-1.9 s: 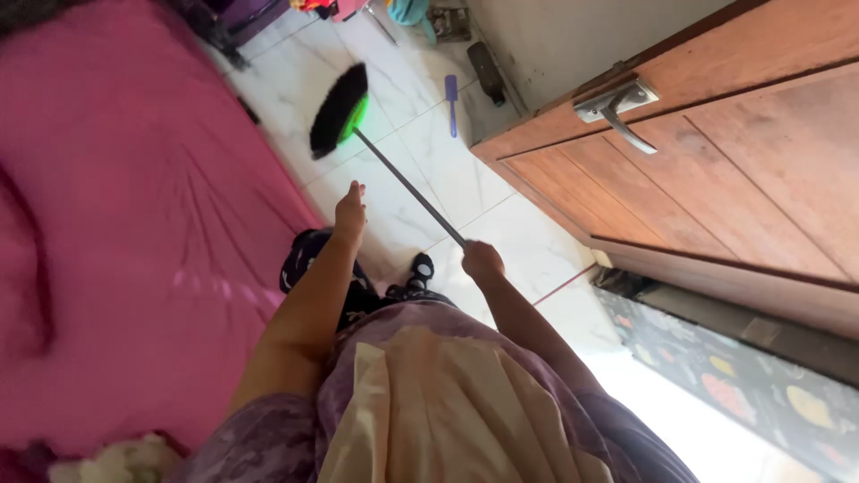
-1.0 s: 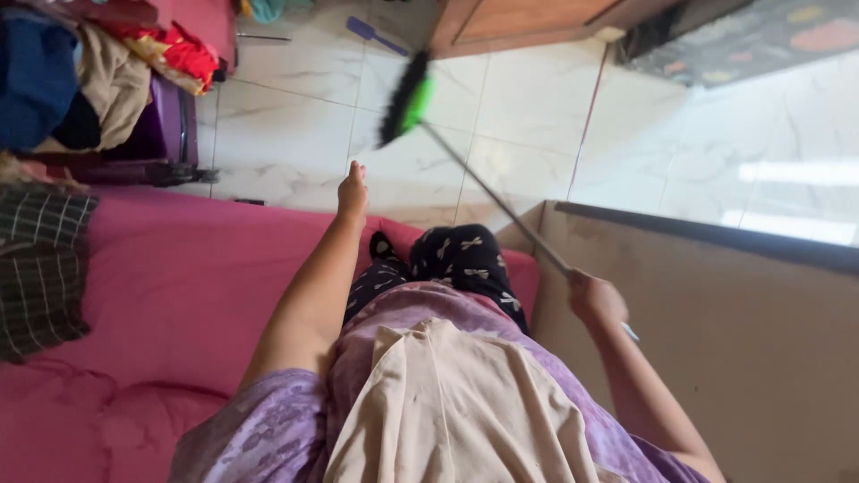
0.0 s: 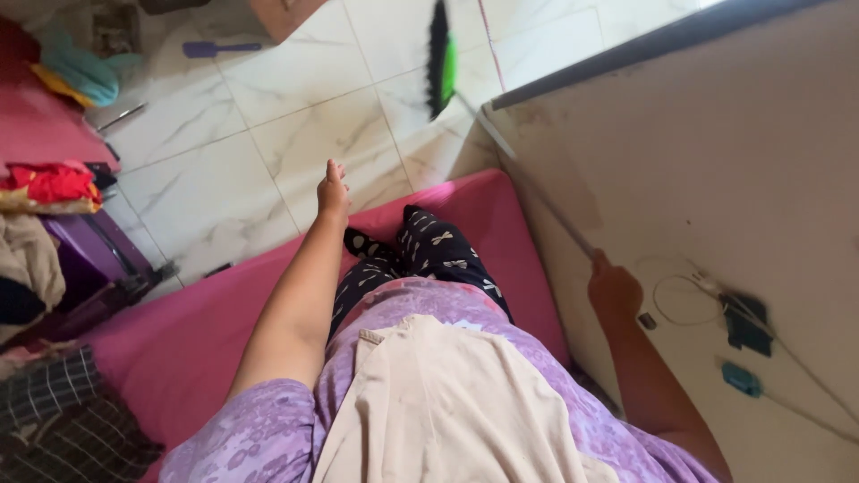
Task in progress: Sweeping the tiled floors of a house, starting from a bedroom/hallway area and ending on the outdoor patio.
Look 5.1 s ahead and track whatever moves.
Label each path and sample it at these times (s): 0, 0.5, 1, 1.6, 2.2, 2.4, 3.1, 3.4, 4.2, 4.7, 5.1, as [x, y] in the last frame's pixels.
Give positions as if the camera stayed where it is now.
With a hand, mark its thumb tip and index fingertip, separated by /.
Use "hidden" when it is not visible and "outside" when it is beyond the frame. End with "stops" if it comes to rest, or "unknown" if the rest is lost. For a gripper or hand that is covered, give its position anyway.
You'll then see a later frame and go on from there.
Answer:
green and black broom with metal handle: [507, 152] [541, 187] [499, 213] [491, 205] [474, 197] [505, 166] [355, 152] [384, 85] [458, 4] [511, 7] [465, 23]
left hand: [331, 160]/[344, 165] [363, 149]/[372, 157] [366, 153]/[374, 162] [360, 151]/[368, 159] [346, 157]/[356, 165] [330, 153]/[341, 161] [283, 117]/[299, 125] [299, 78]/[317, 93] outside/[375, 12] outside outside
right hand: [597, 265]/[599, 253] [620, 303]/[617, 274] [509, 315]/[513, 313] [512, 302]/[515, 299] [474, 281]/[473, 283] [493, 262]/[494, 261] [446, 188]/[450, 190] [486, 125]/[486, 130] [522, 122]/[523, 125] [538, 95]/[535, 102] [464, 156]/[469, 158]

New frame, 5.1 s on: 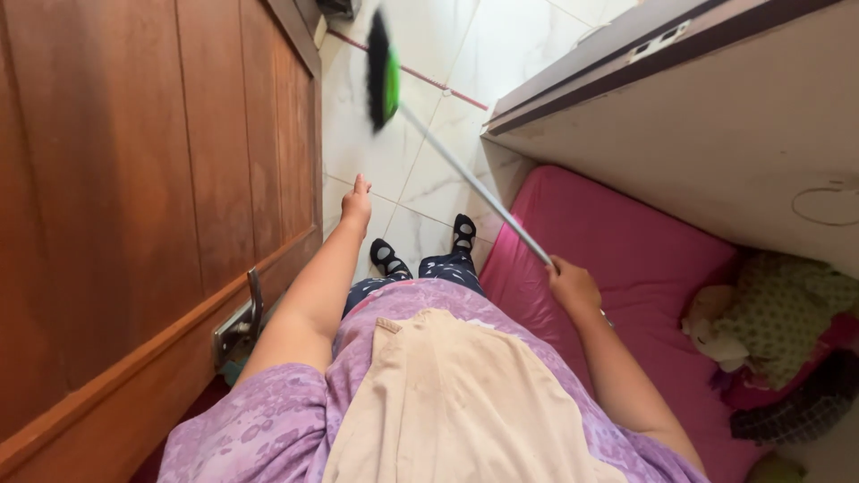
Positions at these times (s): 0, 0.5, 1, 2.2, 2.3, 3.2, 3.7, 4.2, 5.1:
green and black broom with metal handle: [459, 168] [527, 145] [484, 239] [434, 95] [449, 65] outside outside outside [537, 7]
left hand: [360, 175]/[370, 184] [364, 168]/[373, 179] [357, 172]/[366, 181] [367, 90]/[381, 106] [374, 81]/[386, 98] [378, 14]/[390, 38] outside outside outside
right hand: [549, 264]/[550, 255] [588, 212]/[589, 198] [513, 324]/[519, 320] [517, 110]/[509, 118] [526, 78]/[527, 90] [548, 2]/[544, 13] [519, 23]/[511, 24] [541, 9]/outside [519, 146]/[528, 148]

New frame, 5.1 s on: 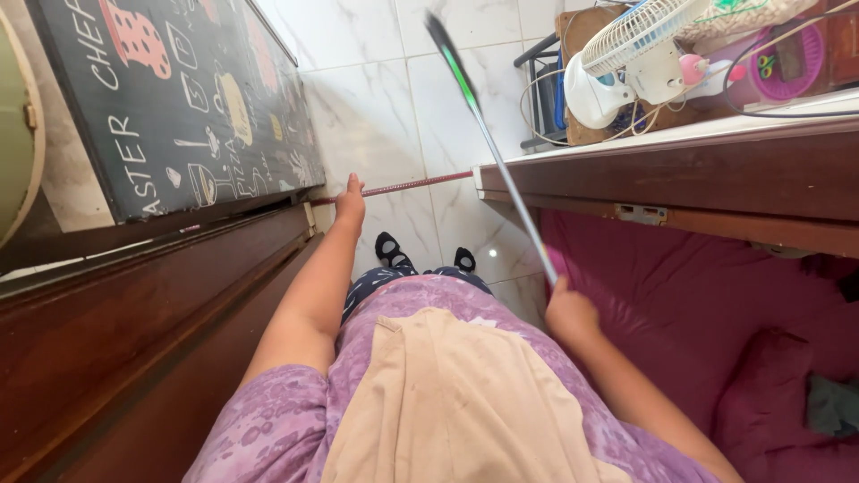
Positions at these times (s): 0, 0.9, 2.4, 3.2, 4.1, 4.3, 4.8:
green and black broom with metal handle: [499, 161] [468, 217] [468, 213] [447, 163] [414, 104] [366, 35] [408, 69]
left hand: [354, 174]/[364, 183] [344, 176]/[356, 186] [346, 162]/[358, 173] [332, 148]/[348, 158] [326, 135]/[344, 143] [331, 138]/[346, 146] [335, 131]/[353, 141]
right hand: [558, 295]/[563, 283] [483, 284]/[480, 283] [490, 278]/[489, 274] [486, 210]/[476, 210] [451, 145]/[458, 151] [407, 87]/[396, 90] [470, 122]/[473, 134]

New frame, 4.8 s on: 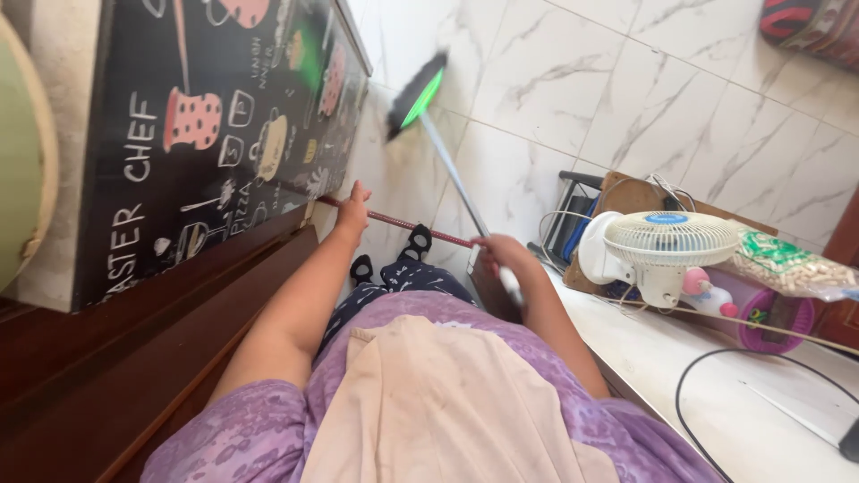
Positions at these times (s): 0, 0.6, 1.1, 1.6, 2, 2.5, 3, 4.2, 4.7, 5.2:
green and black broom with metal handle: [450, 168] [521, 136] [518, 210] [517, 168] [444, 232] [461, 135] [446, 141] [571, 136] outside [504, 62]
left hand: [358, 182]/[372, 193] [408, 162]/[414, 178] [420, 149]/[423, 168] [414, 141]/[414, 156] [410, 133]/[413, 149] [404, 127]/[399, 144] [406, 97]/[405, 113] [487, 12]/[480, 35] outside/[448, 6] outside
right hand: [478, 242]/[476, 250] [509, 256]/[522, 244] [483, 268]/[481, 271] [496, 293]/[500, 286] [438, 311]/[433, 315] [457, 260]/[457, 259] [444, 223]/[445, 230] [531, 195]/[532, 201] [515, 74]/[515, 73] [514, 140]/[503, 147]

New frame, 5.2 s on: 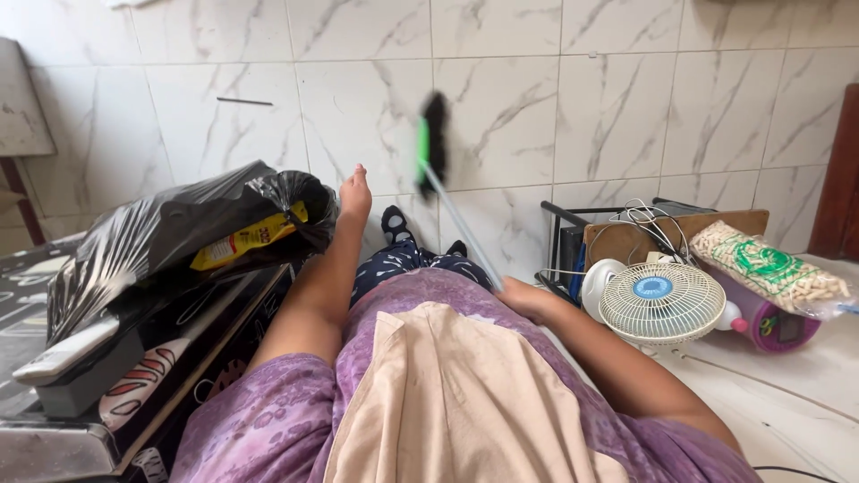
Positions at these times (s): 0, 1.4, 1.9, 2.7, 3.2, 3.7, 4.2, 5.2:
green and black broom with metal handle: [455, 219] [429, 113] [687, 96] outside [507, 27] outside outside outside
left hand: [359, 164]/[365, 171] [395, 136]/[399, 142] [496, 89]/[494, 99] [458, 43]/[459, 57] outside outside outside outside
right hand: [491, 295]/[483, 299] [495, 224]/[485, 216] [655, 193]/[662, 188] [569, 109]/[563, 102] [562, 102]/[553, 113] outside outside outside

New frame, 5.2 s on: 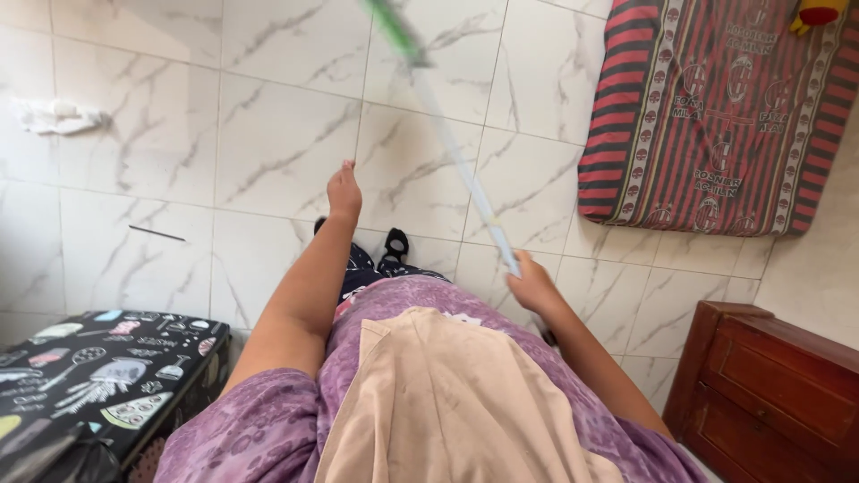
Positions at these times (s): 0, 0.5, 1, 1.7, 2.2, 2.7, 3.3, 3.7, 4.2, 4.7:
green and black broom with metal handle: [456, 157] [519, 166] [203, 29] [268, 104] outside outside outside outside outside [160, 17]
left hand: [346, 161]/[355, 162] [264, 121]/[278, 129] [170, 87]/[195, 98] [144, 69]/[172, 81] [145, 0]/[173, 14] outside [118, 17]/[147, 25] [69, 81]/[100, 81] [40, 130]/[72, 125] [26, 146]/[58, 139]
right hand: [508, 273]/[513, 252] [503, 211]/[501, 214] [267, 115]/[270, 114] [332, 176]/[337, 188] [284, 32]/[285, 35] outside outside outside outside [245, 15]/[260, 25]

